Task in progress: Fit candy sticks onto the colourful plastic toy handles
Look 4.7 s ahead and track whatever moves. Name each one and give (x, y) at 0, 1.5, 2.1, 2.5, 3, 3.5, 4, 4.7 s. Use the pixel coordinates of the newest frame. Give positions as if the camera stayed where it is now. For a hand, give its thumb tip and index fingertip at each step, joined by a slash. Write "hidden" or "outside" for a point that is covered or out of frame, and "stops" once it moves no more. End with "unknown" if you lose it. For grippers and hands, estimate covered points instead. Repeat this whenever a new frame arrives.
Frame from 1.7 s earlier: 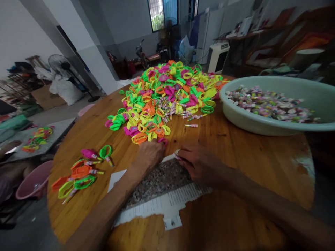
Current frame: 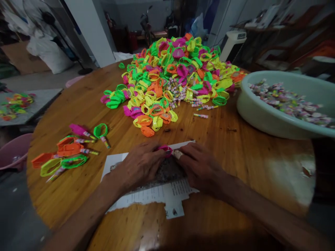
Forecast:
magenta plastic toy handle: (165, 150) hidden (90, 167) stops
wrapped candy stick: (173, 153) (102, 147) (105, 150) (107, 152) stops
orange plastic toy handle: (148, 131) (148, 131) (149, 137) (148, 144) (154, 148) (156, 148) (157, 149) (121, 145)
wrapped candy stick: (201, 116) (198, 114) (201, 117) (181, 137) (165, 158) (163, 157) (163, 155) (135, 153)
left hand: (162, 158)/(168, 157) (99, 148)/(103, 145) (148, 138)/(149, 135) (147, 148)/(150, 135) (155, 159)/(159, 159) (157, 159)/(159, 160) (157, 160)/(160, 162) (126, 154)/(132, 150)
right hand: (181, 160)/(177, 164) (199, 116)/(201, 121) (202, 121)/(203, 119) (183, 140)/(185, 147) (171, 161)/(171, 165) (170, 165)/(170, 166) (170, 167)/(168, 168) (179, 132)/(181, 137)

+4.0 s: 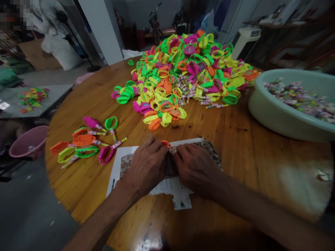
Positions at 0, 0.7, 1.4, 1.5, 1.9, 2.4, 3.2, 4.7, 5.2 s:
orange plastic toy handle: (165, 144) (132, 137) (95, 143) stops
wrapped candy stick: (172, 149) (146, 145) hidden hidden hidden hidden hidden hidden hidden
yellow plastic toy handle: (166, 119) (166, 119) (165, 119) (165, 119) (173, 131) (177, 143) (177, 140) (113, 134) (103, 134)
wrapped candy stick: hidden hidden hidden (212, 104) (193, 140) (184, 148) (186, 145) hidden (118, 139)
wrapped candy stick: hidden hidden hidden hidden (226, 105) (226, 105) (226, 105) hidden (218, 105)
left hand: (166, 153)/(168, 156) (137, 146)/(142, 143) (157, 120)/(163, 118) (158, 119)/(162, 120) (168, 134)/(166, 139) (175, 147)/(174, 150) (176, 147)/(176, 151) (128, 128)/(131, 124) (186, 117)/(180, 113)
right hand: (179, 161)/(176, 163) (188, 128)/(190, 133) unknown

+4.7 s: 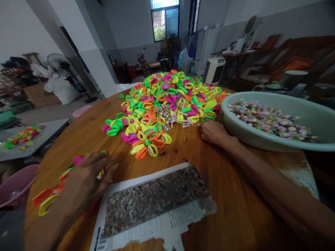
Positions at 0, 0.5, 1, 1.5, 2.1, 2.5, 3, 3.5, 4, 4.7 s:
yellow plastic toy handle: (100, 174) (90, 175) stops
yellow plastic toy handle: (166, 138) (169, 139) (170, 147) (160, 174) (160, 175) (160, 176) (158, 177) (80, 194) (76, 206) (76, 206)
wrapped candy stick: hidden (199, 128) (195, 137) (172, 172) (171, 172) (171, 173) (167, 175) (101, 187) (92, 190) (92, 190)
wrapped candy stick: hidden hidden hidden hidden hidden hidden hidden (187, 126) (187, 129) (186, 143)
left hand: (113, 167)/(118, 161) (171, 144)/(166, 140) (169, 153)/(171, 155) (155, 183)/(163, 181) (155, 185)/(164, 180) (155, 186)/(161, 187) (151, 186)/(161, 183) (75, 214)/(85, 200) (133, 163)/(133, 163) (139, 156)/(139, 153)
right hand: (204, 133)/(204, 131) (202, 133)/(204, 134) (196, 138)/(200, 144) (178, 180)/(177, 181) (182, 183)/(177, 185) (182, 187)/(179, 189) (178, 188)/(177, 188) (189, 127)/(190, 130) (192, 132)/(194, 133) (190, 146)/(191, 146)

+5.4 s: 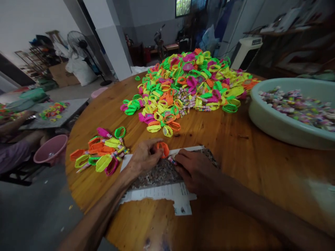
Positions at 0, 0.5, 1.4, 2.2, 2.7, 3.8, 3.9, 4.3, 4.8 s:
orange plastic toy handle: (162, 149) (157, 152) (160, 155) (152, 147) (127, 138) (127, 134) stops
wrapped candy stick: (172, 160) (167, 159) (167, 160) (164, 158) hidden (132, 144) stops
yellow plastic toy handle: (167, 131) (167, 131) (167, 131) (167, 131) (167, 131) (167, 143) (169, 147) (172, 154) (173, 152)
wrapped candy stick: hidden hidden hidden hidden hidden (205, 108) (204, 113) (199, 115) (182, 150)
left hand: (163, 149)/(164, 142) (161, 151)/(155, 151) (156, 153)/(156, 156) (145, 147)/(147, 150) (135, 132)/(135, 130) (170, 146)/(170, 144) (171, 150)/(172, 149) (174, 157)/(175, 158) (172, 159)/(177, 158)
right hand: (178, 167)/(177, 168) (172, 166)/(171, 168) (175, 173)/(170, 171) (176, 156)/(179, 161) (208, 116)/(209, 114) (203, 119)/(201, 119) (205, 122)/(204, 124) (199, 120)/(200, 119) (189, 149)/(190, 153)

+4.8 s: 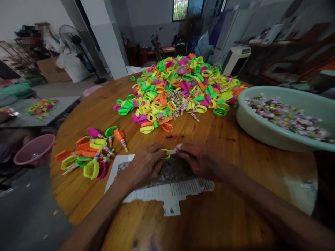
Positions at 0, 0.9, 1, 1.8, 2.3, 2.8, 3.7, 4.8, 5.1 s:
yellow plastic toy handle: (165, 153) (166, 153) (165, 153) (125, 146) (106, 144) stops
wrapped candy stick: (173, 151) (174, 157) (174, 157) (134, 152) (125, 153) (116, 153) stops
orange plastic toy handle: (167, 127) (167, 127) (167, 127) (167, 127) (170, 128) (171, 150) (172, 154) (130, 146) (127, 146)
wrapped candy stick: (195, 117) (195, 117) (195, 117) (195, 117) (194, 114) (184, 148) (181, 156) (141, 149) (138, 150)
left hand: (163, 160)/(169, 159) (164, 161)/(168, 163) (164, 161)/(168, 163) (128, 149)/(130, 151) (168, 128)/(170, 122) (172, 153)/(173, 151) (173, 159)/(173, 156) (127, 147)/(126, 149) (136, 142)/(136, 138)
right hand: (180, 150)/(181, 155) (181, 167)/(176, 166) (182, 168)/(176, 167) (190, 127)/(195, 128) (194, 118)/(196, 121) (192, 153)/(193, 159) (188, 165)/(185, 167) (190, 119)/(191, 121) (190, 114)/(191, 114)

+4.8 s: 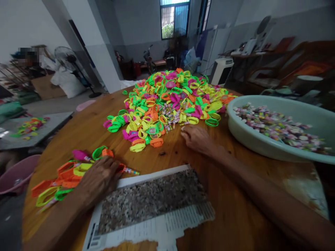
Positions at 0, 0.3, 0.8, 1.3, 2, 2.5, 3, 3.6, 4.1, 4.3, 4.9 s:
orange plastic toy handle: (120, 168) (116, 169) (109, 170) stops
wrapped candy stick: (132, 171) (127, 174) (125, 173) (123, 172) (123, 172) (123, 172) (123, 172) (123, 172) (123, 172) (123, 172) hidden
orange plastic toy handle: (157, 142) (157, 142) (161, 144) (163, 170) (164, 170) (164, 170) (165, 171) (163, 171) (101, 169) (63, 167) hidden
wrapped candy stick: hidden hidden (182, 123) (184, 143) (174, 175) (175, 176) (174, 178) (171, 179) (103, 175) hidden hidden
left hand: (117, 170)/(116, 172) (126, 164)/(126, 159) (159, 144)/(157, 145) (159, 177)/(160, 179) (162, 182)/(163, 183) (163, 180)/(163, 183) (162, 182)/(163, 183) (162, 186)/(163, 184) (88, 180)/(92, 175) (59, 171)/(60, 173) (141, 148)/(141, 148)
right hand: (183, 132)/(184, 134) (183, 126)/(184, 126) (183, 125)/(185, 126) (186, 144)/(187, 145) (183, 185)/(180, 187) (180, 187)/(176, 187) (179, 187)/(174, 190) (177, 190)/(173, 190) (177, 127)/(180, 128) unknown

